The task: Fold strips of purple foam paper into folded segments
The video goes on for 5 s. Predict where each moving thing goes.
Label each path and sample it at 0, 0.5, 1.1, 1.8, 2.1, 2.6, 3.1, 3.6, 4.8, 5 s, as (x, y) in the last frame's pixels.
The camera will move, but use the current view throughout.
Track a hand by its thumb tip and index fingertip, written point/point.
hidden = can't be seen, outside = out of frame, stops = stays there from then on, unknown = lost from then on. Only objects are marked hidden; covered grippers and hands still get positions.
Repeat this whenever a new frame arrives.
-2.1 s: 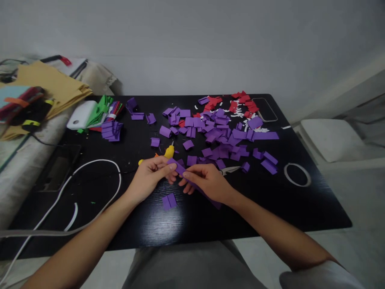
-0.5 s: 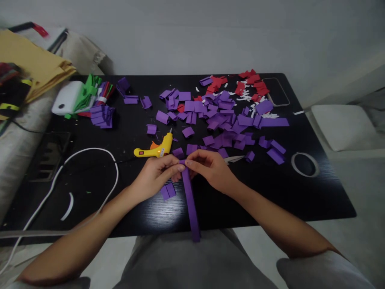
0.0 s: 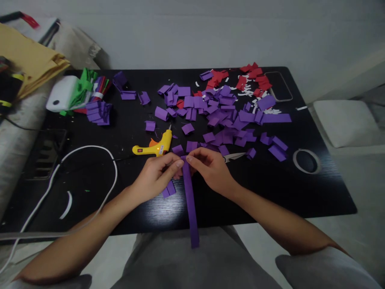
long purple foam strip: (190, 201) (184, 202) (190, 202) (202, 201) (200, 202) (198, 188) (198, 185) (185, 169) (181, 176) (180, 182)
left hand: (183, 163)/(181, 172) (184, 166)/(181, 176) (184, 165)/(183, 171) (182, 167)/(185, 160) (180, 163)/(180, 166) (175, 157)/(174, 164) (181, 161)/(181, 161) (176, 159)/(175, 160) (170, 175)/(172, 175) (171, 183)/(173, 183)
right hand: (182, 158)/(187, 161) (183, 160)/(186, 162) (184, 157)/(187, 162) (186, 158)/(186, 164) (183, 162)/(184, 167) (179, 167)/(178, 171) (180, 167)/(179, 173) (180, 167)/(178, 173) (185, 180)/(180, 177) (187, 181)/(183, 187)

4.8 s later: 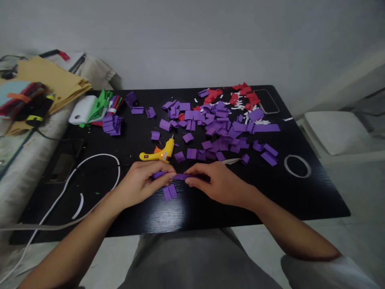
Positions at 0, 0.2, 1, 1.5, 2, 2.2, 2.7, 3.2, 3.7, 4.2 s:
long purple foam strip: (182, 177) (181, 183) (180, 181) (182, 166) (180, 164) (181, 165) (183, 173) (185, 177) (187, 179) (191, 172)
left hand: (173, 176)/(174, 176) (174, 183)/(176, 183) (172, 183)/(174, 181) (157, 161)/(168, 148) (179, 162)/(178, 160) (181, 164)/(177, 166) (185, 172)/(182, 167) (184, 168)/(180, 164) (178, 168)/(184, 169) (178, 169)/(182, 158)
right hand: (186, 180)/(182, 178) (188, 182)/(184, 188) (185, 182)/(182, 187) (186, 171)/(186, 178) (181, 169)/(179, 165) (181, 172)/(181, 165) (179, 172)/(187, 167) (183, 168)/(189, 163) (185, 167)/(184, 162) (191, 157)/(185, 158)

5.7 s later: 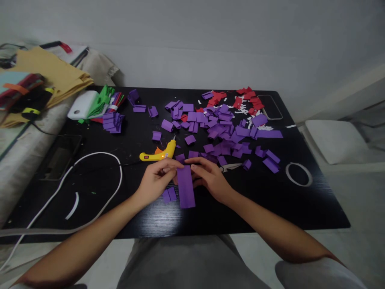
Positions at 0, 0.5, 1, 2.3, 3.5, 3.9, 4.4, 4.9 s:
long purple foam strip: (186, 186) (184, 182) (178, 170) (177, 170) (182, 162) (182, 162) (182, 167) (190, 184)
left hand: (177, 169)/(183, 170) (182, 173)/(182, 170) (181, 170)/(176, 165) (180, 168)/(173, 169) (175, 160)/(171, 161) (173, 156)/(170, 160) (169, 157)/(169, 161) (181, 171)/(179, 175)
right hand: (189, 167)/(185, 164) (184, 178)/(182, 173) (185, 175)/(188, 172) (188, 171)/(187, 170) (193, 163)/(194, 164) (192, 163)/(194, 164) (188, 169)/(191, 171) (184, 176)/(188, 179)

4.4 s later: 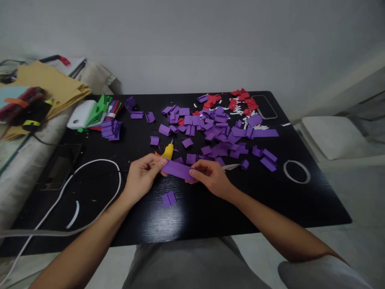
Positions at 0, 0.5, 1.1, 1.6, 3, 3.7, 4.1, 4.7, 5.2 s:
long purple foam strip: (179, 170) (189, 187) (186, 218) (184, 205) (173, 174) (172, 199) (176, 199) (179, 202) (181, 201)
segmented purple foam piece: (199, 159) (199, 159) (199, 159) (199, 160) (206, 143) (205, 146) (208, 138) (217, 143) (199, 161)
left hand: (166, 161)/(167, 165) (179, 174)/(177, 178) (181, 196)/(181, 202) (183, 189)/(186, 188) (161, 156)/(161, 163) (177, 181)/(182, 177) (164, 164)/(170, 162) (174, 187)/(165, 192) (153, 166)/(159, 150)
right hand: (186, 172)/(189, 173) (182, 179)/(186, 182) (190, 199)/(191, 198) (201, 158)/(197, 151) (222, 136)/(224, 135) (200, 155)/(198, 143) (214, 142)/(211, 138) (222, 138)/(218, 134) (197, 158)/(201, 153)

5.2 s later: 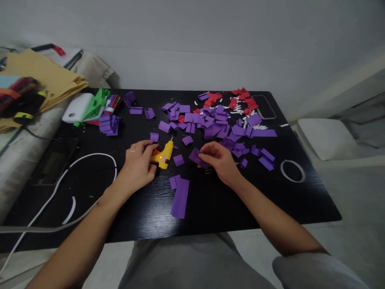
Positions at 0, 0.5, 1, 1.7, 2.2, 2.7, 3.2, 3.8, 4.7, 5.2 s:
yellow hot glue gun: (161, 157) (159, 150) (167, 163) (173, 162) (176, 164) (178, 167) (177, 165) (175, 165) (161, 155) (161, 157)
left hand: (152, 162)/(159, 146) (154, 158)/(154, 146) (166, 169)/(166, 165) (168, 166)/(164, 169) (171, 170)/(166, 172) (172, 174)/(170, 170) (173, 172)/(168, 170) (171, 171)/(167, 170) (154, 162)/(154, 154) (166, 174)/(167, 168)

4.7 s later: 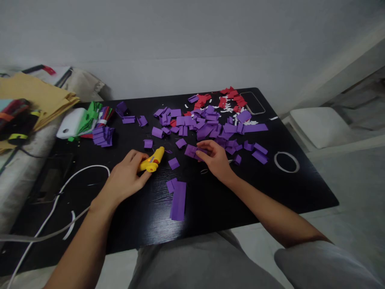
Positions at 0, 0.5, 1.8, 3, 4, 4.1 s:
segmented purple foam piece: (195, 153) (193, 154) (191, 173) stops
small folded purple foam piece: (171, 185) (171, 185) (176, 176) stops
left hand: (150, 168)/(150, 160) (162, 179)/(163, 173) (175, 183)/(177, 170) (175, 184)/(177, 172) (177, 178)/(176, 177) (177, 178)/(175, 177)
right hand: (195, 152)/(197, 146) (195, 153)/(197, 147) (182, 173)/(184, 168) (180, 178)/(184, 170) (179, 178)/(179, 174) (179, 178)/(179, 174)

